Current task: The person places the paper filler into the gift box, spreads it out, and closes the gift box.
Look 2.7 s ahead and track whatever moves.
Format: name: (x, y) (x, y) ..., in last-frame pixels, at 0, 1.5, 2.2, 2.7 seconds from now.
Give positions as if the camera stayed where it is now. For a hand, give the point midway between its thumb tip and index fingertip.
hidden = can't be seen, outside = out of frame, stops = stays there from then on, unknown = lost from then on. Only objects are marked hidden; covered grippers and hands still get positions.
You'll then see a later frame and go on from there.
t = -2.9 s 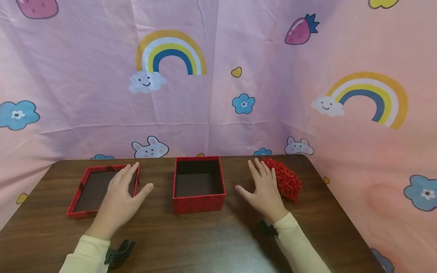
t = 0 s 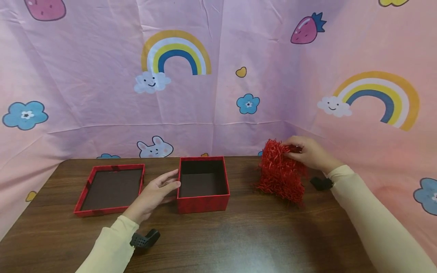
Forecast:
clump of red shredded paper: (280, 159) (231, 141) (205, 134) (206, 107)
right hand: (275, 152) (224, 133) (197, 124) (199, 95)

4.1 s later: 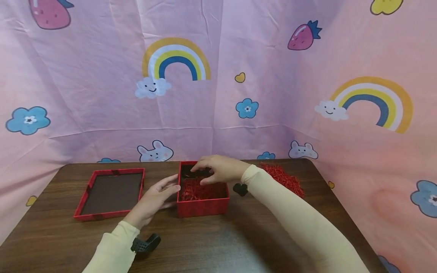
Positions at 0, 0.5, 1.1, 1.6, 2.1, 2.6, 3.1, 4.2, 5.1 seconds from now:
clump of red shredded paper: (283, 180) (283, 180) (283, 180) (274, 184) (273, 186) (274, 187) (280, 177) (284, 165) (280, 163)
right hand: (190, 178) (227, 156) (270, 172) (274, 184) (273, 184) (274, 179) (280, 170) (286, 155) (280, 150)

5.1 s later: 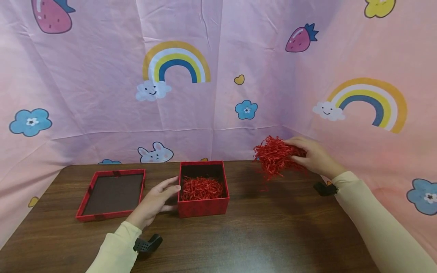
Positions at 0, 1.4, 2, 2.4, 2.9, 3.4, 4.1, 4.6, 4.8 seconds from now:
clump of red shredded paper: (277, 157) (251, 145) (231, 150) (217, 158) (205, 175) (197, 182) (201, 184) (197, 182) (195, 182)
right hand: (279, 150) (254, 139) (233, 142) (218, 150) (204, 165) (189, 178) (202, 175) (183, 193) (181, 192)

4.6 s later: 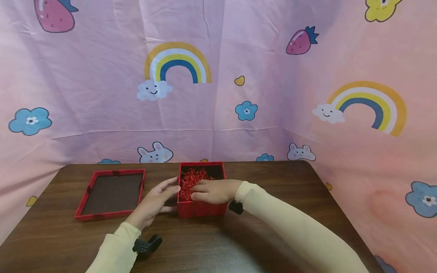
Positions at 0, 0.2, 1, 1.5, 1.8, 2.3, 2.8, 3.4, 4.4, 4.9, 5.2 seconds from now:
clump of red shredded paper: (197, 182) (195, 183) (198, 183) (202, 186) (201, 187) (195, 184) (203, 187) (195, 185) (204, 187) stops
left hand: (173, 181) (172, 182) (173, 182) (173, 182) (173, 181) (173, 181) (174, 181) (173, 181) (174, 181) (171, 177) (155, 170)
right hand: (183, 193) (181, 193) (181, 194) (193, 170) (192, 173) (188, 194) (202, 178) (195, 191) (219, 176) stops

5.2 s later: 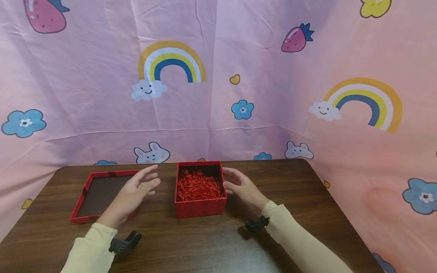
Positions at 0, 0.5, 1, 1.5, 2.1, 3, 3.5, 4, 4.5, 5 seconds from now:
red gift box lid with bow: (104, 195) (104, 195) (104, 195) (109, 196) (111, 182) (161, 162) (185, 157) (197, 151) (200, 150) (200, 160)
left hand: (150, 171) (97, 159) (73, 182) (79, 189) (82, 178) (131, 155) (153, 150) (166, 150) (169, 156) (170, 164)
right hand: (215, 176) (216, 176) (215, 176) (215, 176) (215, 175) (212, 160) (207, 157) (214, 152) (218, 156) (216, 161)

